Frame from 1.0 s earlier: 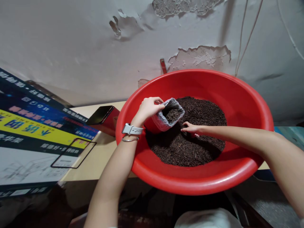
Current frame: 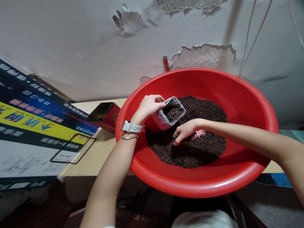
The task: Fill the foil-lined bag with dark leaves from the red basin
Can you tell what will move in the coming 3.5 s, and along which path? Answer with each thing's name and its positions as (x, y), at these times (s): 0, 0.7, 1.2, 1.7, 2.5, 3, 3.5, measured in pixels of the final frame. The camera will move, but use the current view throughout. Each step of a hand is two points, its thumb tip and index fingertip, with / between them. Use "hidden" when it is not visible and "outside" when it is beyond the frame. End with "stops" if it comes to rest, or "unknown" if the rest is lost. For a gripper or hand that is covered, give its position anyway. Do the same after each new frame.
right hand: (175, 145)/(180, 144) (175, 93)/(168, 106) unknown

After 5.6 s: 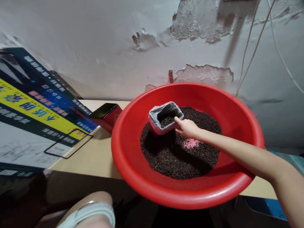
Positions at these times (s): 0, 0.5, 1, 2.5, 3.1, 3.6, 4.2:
red container lined with a foil bag: (165, 120) (170, 117) (195, 120) (196, 127) stops
right hand: (176, 128)/(174, 123) (176, 121)/(177, 118) (196, 114)/(196, 112) (195, 119)/(197, 117) (206, 93)/(203, 107) (204, 96)/(203, 108) (202, 101)/(204, 111)

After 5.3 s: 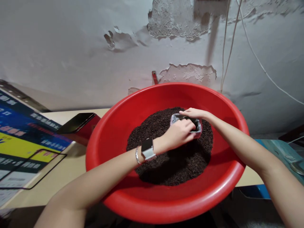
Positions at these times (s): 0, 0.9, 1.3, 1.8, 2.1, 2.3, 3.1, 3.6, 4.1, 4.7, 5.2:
left hand: (195, 138)/(193, 134) (187, 180)/(191, 164) (187, 178)/(191, 164) (187, 177)/(191, 161) (186, 177)/(191, 162) (191, 168)/(194, 158) (188, 172)/(194, 159) (185, 181)/(190, 162) (197, 151)/(199, 142) (185, 130)/(189, 128) (183, 172)/(187, 157)
right hand: (178, 113)/(182, 119) (178, 115)/(184, 120) (197, 120)/(194, 122) (194, 115)/(190, 116) stops

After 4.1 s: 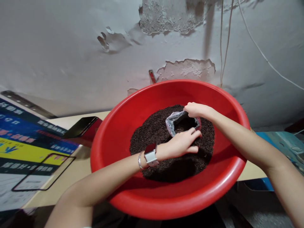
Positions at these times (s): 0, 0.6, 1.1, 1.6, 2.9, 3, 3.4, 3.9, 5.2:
left hand: (197, 148)/(199, 139) (185, 128)/(189, 125) (186, 169)/(189, 154) unknown

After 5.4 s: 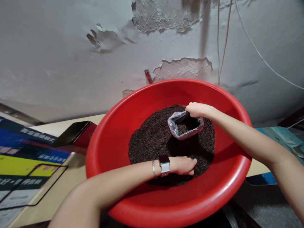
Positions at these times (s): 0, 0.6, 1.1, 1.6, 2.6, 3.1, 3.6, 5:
left hand: (193, 172)/(193, 167) (192, 127)/(189, 123) (193, 180)/(204, 161) (192, 179)/(193, 166) (199, 174)/(204, 162) (190, 181)/(201, 164) (188, 180)/(193, 166) (189, 182)/(196, 159)

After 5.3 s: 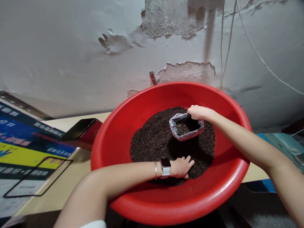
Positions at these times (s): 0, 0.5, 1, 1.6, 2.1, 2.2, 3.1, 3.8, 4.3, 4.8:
left hand: (187, 179)/(191, 165) (197, 138)/(194, 137) (197, 145)/(197, 134) (170, 187)/(190, 166) (182, 180)/(188, 169) (192, 164)/(195, 156) (178, 185)/(188, 168) (174, 178)/(179, 170) (192, 141)/(197, 141) (182, 131)/(183, 130)

